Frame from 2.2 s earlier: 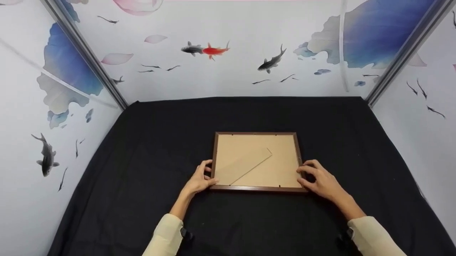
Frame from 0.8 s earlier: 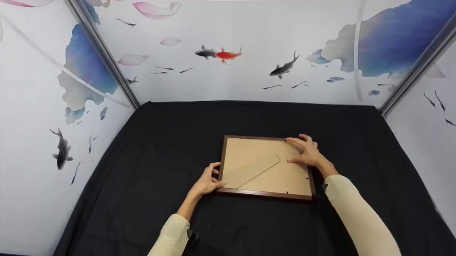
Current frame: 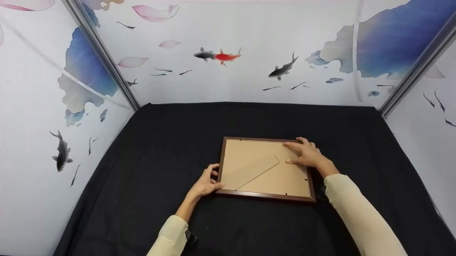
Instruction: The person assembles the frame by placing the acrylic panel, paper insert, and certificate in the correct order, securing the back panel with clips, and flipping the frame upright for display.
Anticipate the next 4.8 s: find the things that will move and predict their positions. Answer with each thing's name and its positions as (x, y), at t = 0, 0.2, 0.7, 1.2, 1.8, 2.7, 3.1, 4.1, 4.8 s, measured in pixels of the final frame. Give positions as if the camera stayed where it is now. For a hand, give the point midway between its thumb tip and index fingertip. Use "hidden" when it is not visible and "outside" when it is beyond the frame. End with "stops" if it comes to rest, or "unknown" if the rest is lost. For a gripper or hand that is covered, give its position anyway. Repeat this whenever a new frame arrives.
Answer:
left hand: (225, 175) (226, 176) (225, 175) (227, 164) (229, 165) (230, 165) (226, 169) (238, 152) (245, 146)
right hand: (288, 152) (288, 153) (292, 151) (308, 170) stops

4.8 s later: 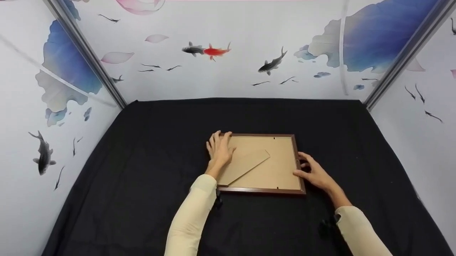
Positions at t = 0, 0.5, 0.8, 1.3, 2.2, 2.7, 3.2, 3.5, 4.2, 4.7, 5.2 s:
left hand: (236, 141) (234, 144) (234, 145) (234, 145) (219, 174) (226, 157) (238, 144) (242, 140) (247, 136) (247, 137) (232, 149)
right hand: (299, 164) (298, 163) (298, 163) (299, 163) (297, 163) (300, 159) (280, 144) (269, 143) (269, 151) (265, 152) (264, 153)

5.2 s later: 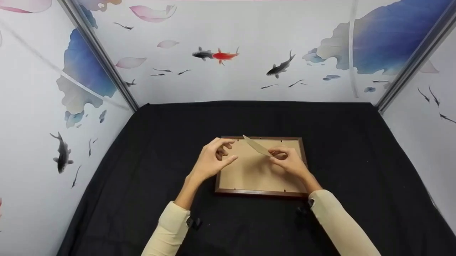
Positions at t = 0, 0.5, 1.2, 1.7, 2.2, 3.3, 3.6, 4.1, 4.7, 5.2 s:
left hand: (240, 150) (234, 181) (236, 184) (238, 180) (239, 179) (235, 176) (214, 170) (217, 167) (224, 166) (224, 165)
right hand: (272, 156) (271, 155) (272, 156) (272, 156) (272, 156) (271, 156) (276, 157) (312, 159) (308, 166) (307, 166)

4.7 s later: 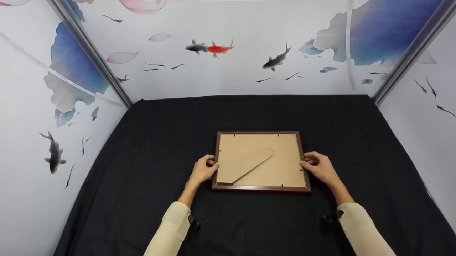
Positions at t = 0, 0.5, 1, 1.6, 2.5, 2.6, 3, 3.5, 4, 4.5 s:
right hand: (305, 160) (304, 160) (304, 159) (250, 163) (245, 163) (246, 162) (248, 157) (251, 150) (254, 148) (270, 133)

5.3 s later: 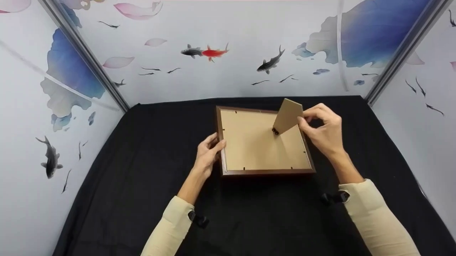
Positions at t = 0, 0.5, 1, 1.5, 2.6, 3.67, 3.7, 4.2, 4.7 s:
brown wooden picture frame: (263, 142) (254, 130) (252, 126) (248, 124) (237, 116) (230, 116) (230, 116) (237, 111) (243, 111)
left hand: (226, 139) (221, 128) (224, 125) (229, 125) (226, 120) (240, 124) (241, 124) (260, 128) (272, 128)
right hand: (303, 119) (312, 121) (320, 123) (321, 133) (315, 131) (304, 118) (302, 114) (255, 103) (265, 97)

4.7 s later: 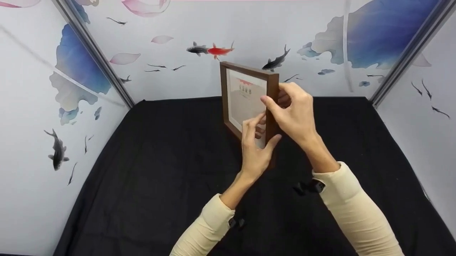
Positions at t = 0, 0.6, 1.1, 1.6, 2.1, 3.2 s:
brown wooden picture frame: (247, 108) (262, 115) (270, 122) (270, 126) (266, 131) (264, 124)
left hand: (275, 126) (214, 134) (223, 143) (219, 154) (217, 157) (221, 143)
right hand: (270, 95) (311, 92) (330, 94) (335, 102) (331, 119) (315, 122)

